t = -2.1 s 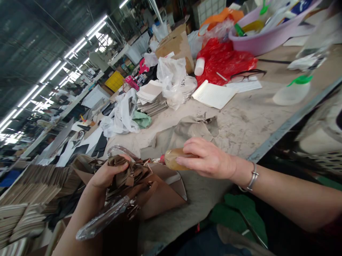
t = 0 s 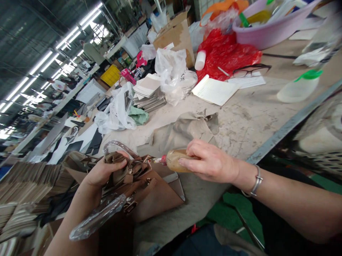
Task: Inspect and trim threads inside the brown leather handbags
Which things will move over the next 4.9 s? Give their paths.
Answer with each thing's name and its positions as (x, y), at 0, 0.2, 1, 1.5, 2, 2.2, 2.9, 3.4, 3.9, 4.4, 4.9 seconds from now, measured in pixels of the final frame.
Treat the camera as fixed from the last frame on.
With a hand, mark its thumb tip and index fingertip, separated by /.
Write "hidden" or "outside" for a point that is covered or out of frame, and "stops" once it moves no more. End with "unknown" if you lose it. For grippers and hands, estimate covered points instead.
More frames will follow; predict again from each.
brown leather handbag: (144, 190) (144, 190) (145, 190) (144, 189) (145, 189) (145, 188) (145, 187) (145, 188) (145, 188) (147, 190) (147, 208)
amber glue bottle with red cap: (178, 161) (175, 158) (182, 160) (182, 160) (182, 158) (183, 158) (188, 163) (190, 164) (188, 161) (192, 167) (194, 168)
left hand: (127, 162)/(127, 160) (128, 163)/(127, 160) (128, 163)/(127, 160) (130, 162)/(128, 158) (129, 161)/(128, 159) (130, 162)/(128, 159) (130, 161)/(129, 159) (132, 161)/(131, 159) (132, 162)/(130, 159) (131, 168)/(129, 165) (133, 201)/(134, 195)
right hand: (188, 164)/(184, 166) (187, 161)/(183, 164) (191, 160)/(185, 163) (192, 161)/(186, 164) (193, 159)/(186, 162) (193, 159)/(186, 162) (196, 163)/(193, 166) (199, 163)/(191, 164) (199, 164)/(190, 163) (197, 167)/(192, 163) (198, 169)/(193, 163)

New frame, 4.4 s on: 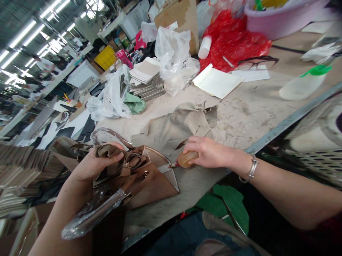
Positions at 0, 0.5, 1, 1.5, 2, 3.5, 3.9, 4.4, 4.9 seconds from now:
brown leather handbag: (139, 178) (138, 195) (139, 207) (140, 209) (140, 209) (144, 214) (145, 216) (146, 221) (146, 228)
amber glue bottle with red cap: (186, 159) (188, 159) (191, 163) (189, 159) (191, 165) (190, 172) (189, 165) (195, 179) (199, 187)
left hand: (123, 156)/(121, 153) (124, 189)/(125, 182) (126, 208)/(130, 201) (126, 216)/(132, 206) (124, 220)/(132, 207) (131, 228)/(137, 216) (133, 228)/(137, 217) (135, 237)/(141, 226) (138, 250)/(147, 236)
right hand: (192, 159)/(186, 155) (192, 161)/(187, 155) (193, 163)/(188, 157) (195, 160)/(189, 155) (197, 164)/(191, 159) (195, 171)/(189, 164) (195, 165)/(189, 160) (200, 177)/(194, 171) (207, 187)/(200, 184)

